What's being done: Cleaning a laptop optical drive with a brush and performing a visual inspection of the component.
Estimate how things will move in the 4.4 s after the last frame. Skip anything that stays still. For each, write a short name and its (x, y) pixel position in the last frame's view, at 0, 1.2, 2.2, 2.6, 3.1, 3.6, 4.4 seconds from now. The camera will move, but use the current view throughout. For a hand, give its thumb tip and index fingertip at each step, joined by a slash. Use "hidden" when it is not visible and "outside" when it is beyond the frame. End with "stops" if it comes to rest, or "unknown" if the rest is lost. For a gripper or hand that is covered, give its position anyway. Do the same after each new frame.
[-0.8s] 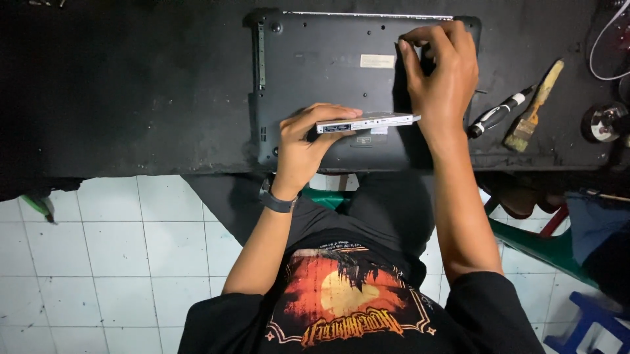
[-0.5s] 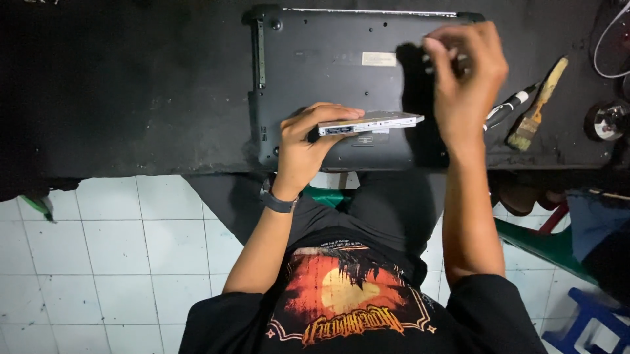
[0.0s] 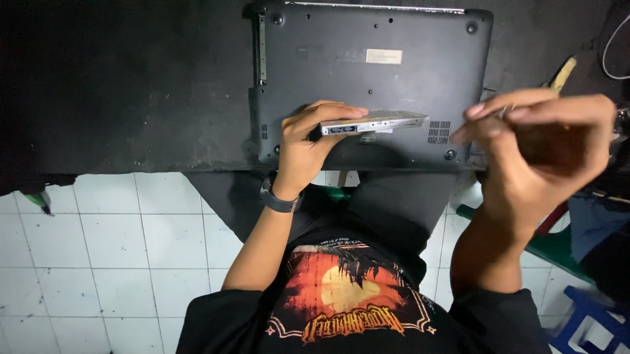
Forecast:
small metal bracket: (504, 112) (386, 125) (385, 126) (381, 134) (378, 136) (378, 134) (382, 133)
left hand: (356, 126)/(357, 114) (356, 127)/(357, 113) (364, 136)/(356, 113) (384, 149)/(375, 121) (382, 146)/(376, 129) (381, 146)/(375, 127) (383, 139)/(377, 129)
right hand: (484, 110)/(524, 114) (371, 127)/(388, 118) (381, 123)/(388, 125) (383, 132)/(389, 135) (387, 136)/(387, 134) (384, 137)/(387, 133) (434, 135)/(440, 116)

